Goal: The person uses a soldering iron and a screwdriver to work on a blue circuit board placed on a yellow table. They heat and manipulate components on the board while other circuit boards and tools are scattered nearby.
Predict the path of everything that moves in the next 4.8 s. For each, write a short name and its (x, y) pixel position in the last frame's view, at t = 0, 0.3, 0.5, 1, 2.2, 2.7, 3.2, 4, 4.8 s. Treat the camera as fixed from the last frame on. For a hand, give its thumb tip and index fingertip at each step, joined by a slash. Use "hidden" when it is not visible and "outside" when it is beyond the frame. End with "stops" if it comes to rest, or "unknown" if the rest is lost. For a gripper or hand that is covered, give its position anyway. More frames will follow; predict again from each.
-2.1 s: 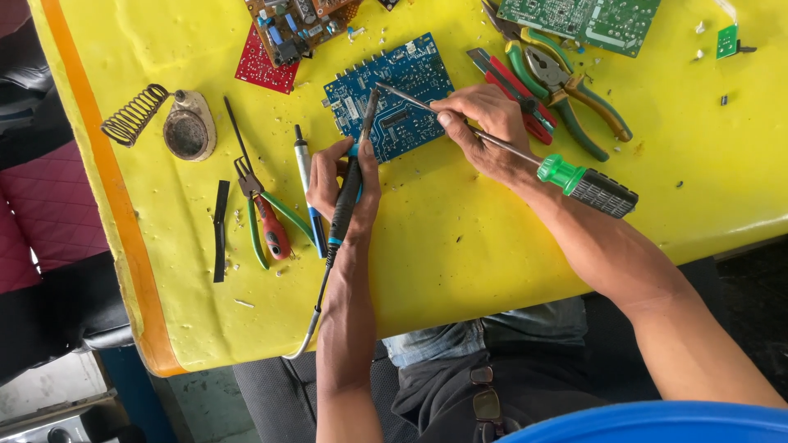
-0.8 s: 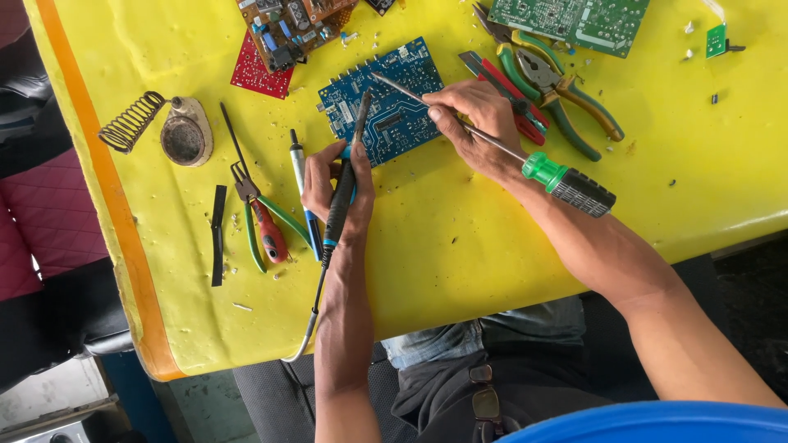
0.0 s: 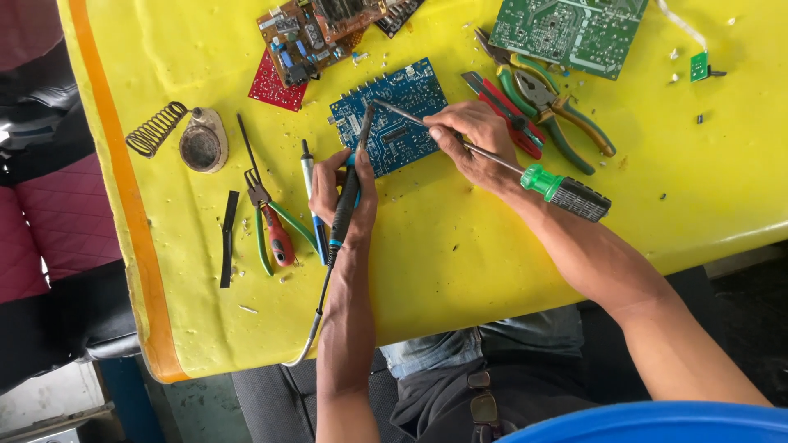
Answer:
black and blue soldering iron: (352, 182) (351, 183) (352, 185) (351, 184) (350, 187) (325, 200) (327, 200) (325, 200) (337, 208)
long screwdriver with green and black handle: (491, 156) (491, 156) (494, 154) (501, 154) (536, 144) (569, 119) stops
left hand: (359, 156)/(350, 150) (359, 158)/(349, 153) (361, 159)/(351, 154) (361, 158)/(351, 154) (358, 161)/(350, 158) (343, 175)/(339, 174) (348, 177)/(344, 176) (345, 179)/(342, 180) (354, 181)/(352, 185)
right hand: (434, 127)/(426, 123) (438, 128)/(428, 122) (442, 122)/(430, 117) (448, 124)/(436, 116) (465, 125)/(457, 127) (483, 123)/(477, 135) (481, 122)/(475, 134) (484, 115)/(478, 127) (484, 120)/(478, 134)

